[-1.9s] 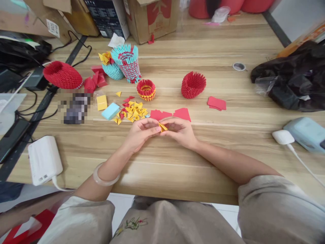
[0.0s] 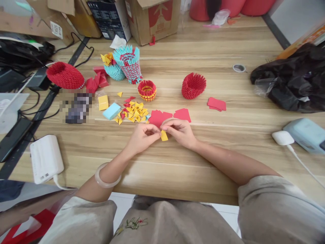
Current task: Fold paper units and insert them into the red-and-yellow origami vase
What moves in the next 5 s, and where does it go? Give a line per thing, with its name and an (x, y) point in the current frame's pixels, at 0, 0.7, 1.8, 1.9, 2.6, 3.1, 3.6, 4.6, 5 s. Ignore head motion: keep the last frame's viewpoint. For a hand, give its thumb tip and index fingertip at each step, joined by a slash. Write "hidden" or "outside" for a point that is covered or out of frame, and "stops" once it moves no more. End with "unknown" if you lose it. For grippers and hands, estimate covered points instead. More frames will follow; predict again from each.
yellow folded paper unit: (164, 136) (159, 124) (161, 123) (161, 123) (161, 126) (162, 128) (161, 129) stops
left hand: (162, 133)/(161, 136) (160, 126)/(156, 124) (162, 128)/(162, 125) (162, 128)/(161, 126) (156, 129)/(161, 131) (160, 129)/(163, 128) stops
right hand: (163, 127)/(160, 128) (162, 131)/(160, 130) (163, 127)/(165, 128) (163, 127)/(167, 127) (164, 124)/(164, 126) (163, 126)/(165, 126) (163, 128)/(166, 124) (162, 129)/(164, 125) (162, 127)/(163, 125)

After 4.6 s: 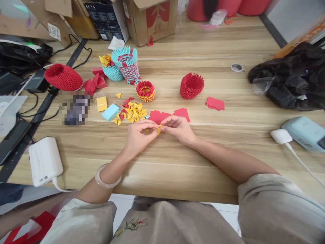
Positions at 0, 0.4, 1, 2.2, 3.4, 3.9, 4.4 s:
left hand: (159, 129)/(161, 129) (160, 129)/(161, 129) (160, 130)/(162, 129) (159, 127)/(160, 123) (160, 128)/(158, 126) (161, 128)/(157, 125) (161, 129)/(155, 127)
right hand: (161, 129)/(163, 125) (161, 128)/(162, 125) (161, 127)/(161, 125) (161, 129)/(162, 130) (163, 133)/(160, 137) (160, 129)/(161, 131) (160, 130)/(163, 131)

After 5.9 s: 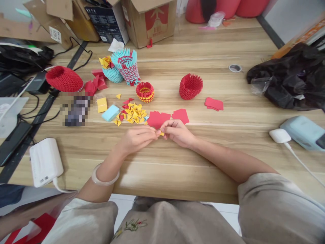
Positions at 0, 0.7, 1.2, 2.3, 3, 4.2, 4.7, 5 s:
yellow folded paper unit: (161, 134) (159, 130) (159, 133) (160, 127) hidden hidden hidden hidden
left hand: (156, 136)/(158, 139) (162, 136)/(159, 130) (161, 135)/(158, 136) (160, 130)/(159, 128) (138, 121)/(139, 116) unknown
right hand: (161, 130)/(162, 131) (161, 130)/(162, 127) (160, 132)/(159, 130) (160, 131)/(160, 127) (155, 139)/(153, 129) (196, 185)/(204, 197) unknown

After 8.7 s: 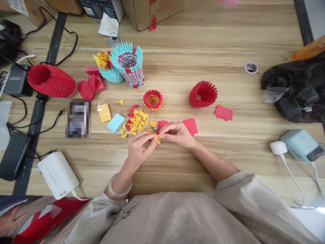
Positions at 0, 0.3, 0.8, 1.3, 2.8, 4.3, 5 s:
red-and-yellow origami vase: (153, 100) (153, 100) (153, 100) (153, 100) (153, 100) (149, 145) (152, 151)
yellow folded paper unit: (158, 140) (160, 143) (161, 141) (157, 136) (159, 133) (169, 138) (166, 140)
left hand: (157, 137)/(159, 139) (160, 140)/(161, 143) (161, 142)/(164, 142) (156, 134)/(158, 133) (156, 135)/(153, 131) (155, 169)/(151, 131) (163, 172)/(157, 136)
right hand: (160, 138)/(160, 137) (161, 142)/(162, 140) (161, 139)/(164, 139) (159, 136)/(161, 137) (159, 136)/(160, 133) (170, 142)/(172, 136) (168, 143)/(170, 138)

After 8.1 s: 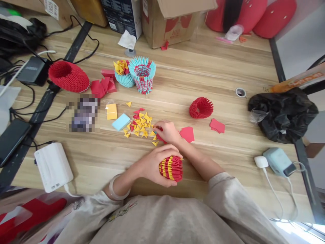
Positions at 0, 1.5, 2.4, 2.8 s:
red-and-yellow origami vase: (171, 169) (159, 152) (158, 150) (158, 149)
yellow folded paper unit: (153, 126) (174, 136) (176, 138) (173, 141)
left hand: (177, 187)/(183, 160) (164, 171)/(166, 141) (160, 168)/(165, 138) (160, 168)/(164, 137)
right hand: (154, 128)/(152, 129) (174, 139)/(178, 136) (175, 143)/(177, 138) (174, 145)/(176, 140)

